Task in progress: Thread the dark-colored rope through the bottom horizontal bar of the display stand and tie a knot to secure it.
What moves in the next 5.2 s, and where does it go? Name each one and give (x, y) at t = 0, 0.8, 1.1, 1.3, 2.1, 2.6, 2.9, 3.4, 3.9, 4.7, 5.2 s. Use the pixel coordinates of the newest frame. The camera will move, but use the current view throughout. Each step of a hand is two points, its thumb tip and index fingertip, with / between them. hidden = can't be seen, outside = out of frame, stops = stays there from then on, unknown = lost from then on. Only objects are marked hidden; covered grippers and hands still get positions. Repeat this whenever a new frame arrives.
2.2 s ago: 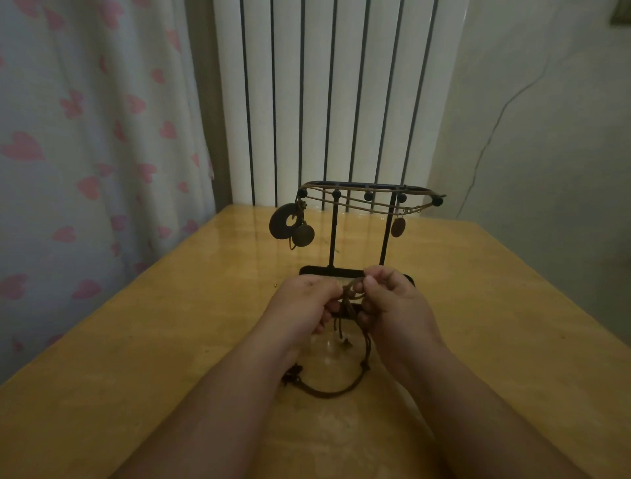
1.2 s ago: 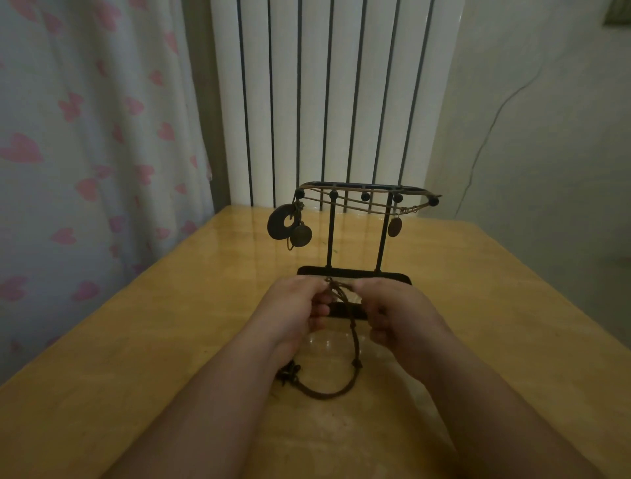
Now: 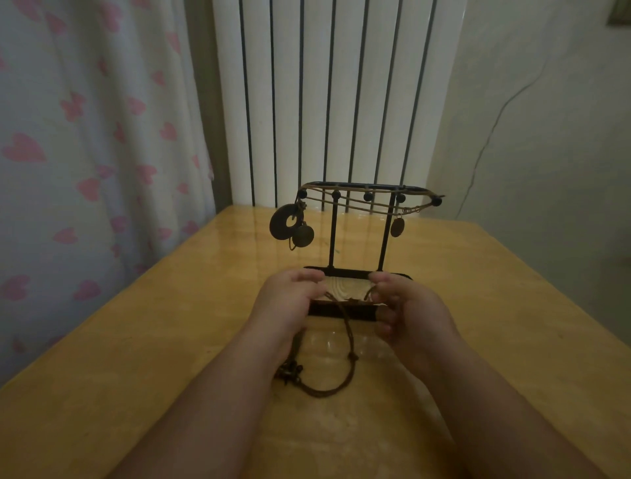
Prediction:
dark cord necklace with leaf pendant: (349, 331) (342, 330) (358, 330) (358, 330) (384, 347) (376, 346) (374, 342) (372, 351) (373, 353) (381, 344) (382, 347)
left hand: (322, 282)/(325, 273) (325, 279)/(327, 265) (335, 275)/(347, 261) (330, 274)/(346, 258) (321, 257)/(332, 257) (327, 264)/(329, 249) (344, 272)/(348, 264) (346, 274)/(352, 265) (355, 279)/(358, 267) (347, 285)/(352, 286) (345, 298)/(347, 300)
right hand: (373, 290)/(363, 276) (383, 275)/(368, 269) (378, 275)/(366, 254) (371, 274)/(355, 269) (376, 276)/(356, 280) (365, 275)/(348, 266) (363, 274)/(349, 266) (364, 270)/(350, 276) (367, 276)/(351, 286) (356, 283)/(354, 295) (355, 292)/(351, 304)

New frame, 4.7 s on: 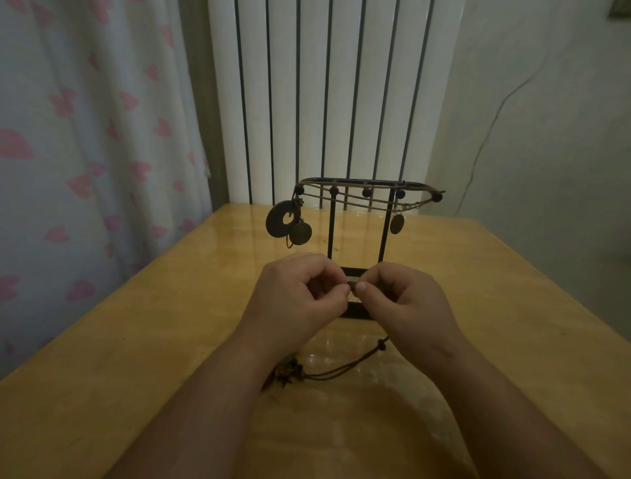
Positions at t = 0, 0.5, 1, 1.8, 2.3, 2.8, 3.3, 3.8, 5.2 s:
dark cord necklace with leaf pendant: (381, 345) (382, 347) (382, 352) (366, 346) (360, 357) (364, 356) (360, 360) (356, 363) (379, 338)
left hand: (346, 284)/(350, 284) (343, 297)/(345, 299) (346, 304)/(343, 308) (334, 290)/(338, 299) (342, 307)/(346, 315) (337, 303)/(345, 315) (338, 304)/(342, 314) (337, 301)/(346, 314) (347, 280)/(353, 281)
right hand: (355, 281)/(352, 294) (354, 291)/(350, 303) (350, 296)/(352, 311) (341, 295)/(335, 294) (336, 307)/(348, 312) (339, 304)/(346, 311) (334, 300)/(343, 305) (332, 299)/(342, 308) (360, 278)/(357, 279)

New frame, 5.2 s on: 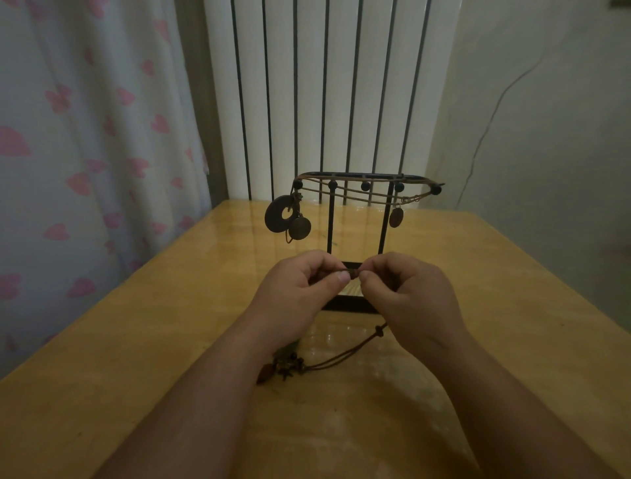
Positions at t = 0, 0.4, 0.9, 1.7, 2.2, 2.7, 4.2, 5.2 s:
dark cord necklace with leaf pendant: (379, 331) (378, 337) (377, 342) (333, 333) (338, 333) (326, 329) (348, 344) (352, 336)
left hand: (347, 274)/(352, 274) (345, 275)/(352, 273) (347, 271)/(356, 261) (346, 273)/(354, 280) (344, 267)/(352, 275) (339, 263)/(347, 272) (343, 269)/(356, 278) (320, 241)/(330, 264)
right hand: (360, 271)/(356, 272) (361, 266)/(352, 274) (364, 260)/(350, 273) (354, 280)/(354, 278) (360, 267)/(349, 285) (351, 271)/(350, 264) (354, 281)/(350, 276) (367, 290)/(342, 301)

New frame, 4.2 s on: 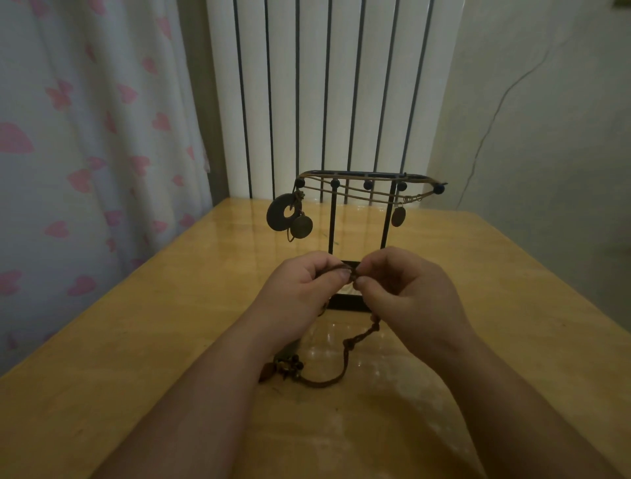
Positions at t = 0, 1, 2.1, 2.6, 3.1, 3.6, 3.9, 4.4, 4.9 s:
dark cord necklace with leaf pendant: (350, 343) (354, 335) (379, 352) (380, 317) (376, 328) (378, 330) (386, 334) (388, 338) (395, 336)
left hand: (346, 268)/(358, 277) (323, 240)/(333, 262) (340, 277)/(350, 275) (330, 268)/(335, 272) (334, 272)/(341, 260) (349, 276)/(355, 273) (352, 277)/(354, 279) stops
right hand: (356, 280)/(352, 275) (370, 289)/(344, 300) (364, 290)/(361, 295) (362, 310)/(352, 339) (359, 279)/(349, 272) (362, 276)/(350, 277) (360, 277)/(352, 282) stops

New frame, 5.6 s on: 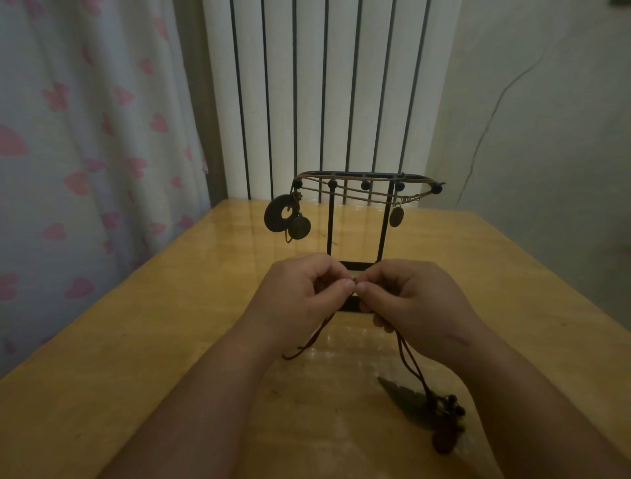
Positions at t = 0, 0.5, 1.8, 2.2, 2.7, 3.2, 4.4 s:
dark cord necklace with leaf pendant: (400, 339) (395, 338) (356, 338) (354, 341) (353, 345) (354, 342) (352, 339)
left hand: (354, 280)/(358, 284) (344, 282)/(354, 283) (345, 291)/(349, 297) (347, 294)/(353, 301) (345, 296)/(348, 303) stops
right hand: (352, 280)/(350, 288) (355, 278)/(351, 284) (343, 292)/(341, 290) (339, 298)/(345, 296) (341, 300)/(343, 301) (339, 296)/(343, 297) (338, 296)/(346, 297)

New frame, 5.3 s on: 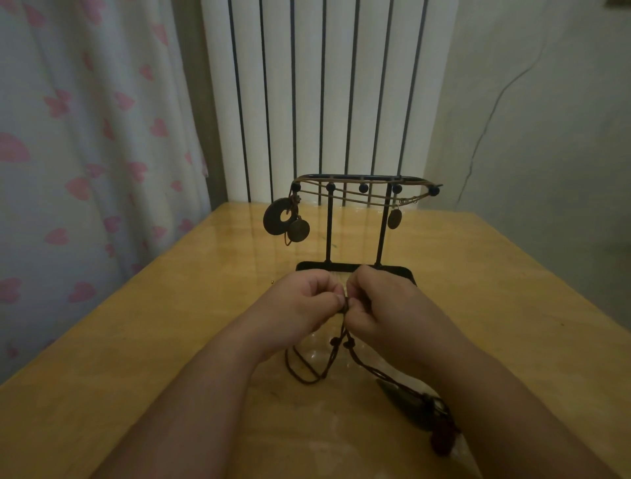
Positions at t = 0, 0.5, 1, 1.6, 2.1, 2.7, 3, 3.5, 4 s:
dark cord necklace with leaf pendant: (350, 344) (350, 342) (351, 336) (347, 341) (348, 341) (349, 341) (353, 335) (351, 330) (355, 340)
left hand: (341, 297)/(346, 307) (342, 299)/(344, 309) (340, 295)/(343, 306) (343, 293)/(343, 305) (340, 293)/(343, 306) (344, 293)/(348, 304) (342, 290)/(348, 302) (338, 283)/(341, 295) (344, 292)/(347, 303)
right hand: (336, 298)/(343, 301) (336, 296)/(341, 301) (336, 293)/(342, 298) (339, 297)/(337, 297) (340, 298)/(342, 298) (339, 302)/(344, 303) (341, 292)/(345, 297) (339, 288)/(338, 286) (344, 297)/(342, 298)

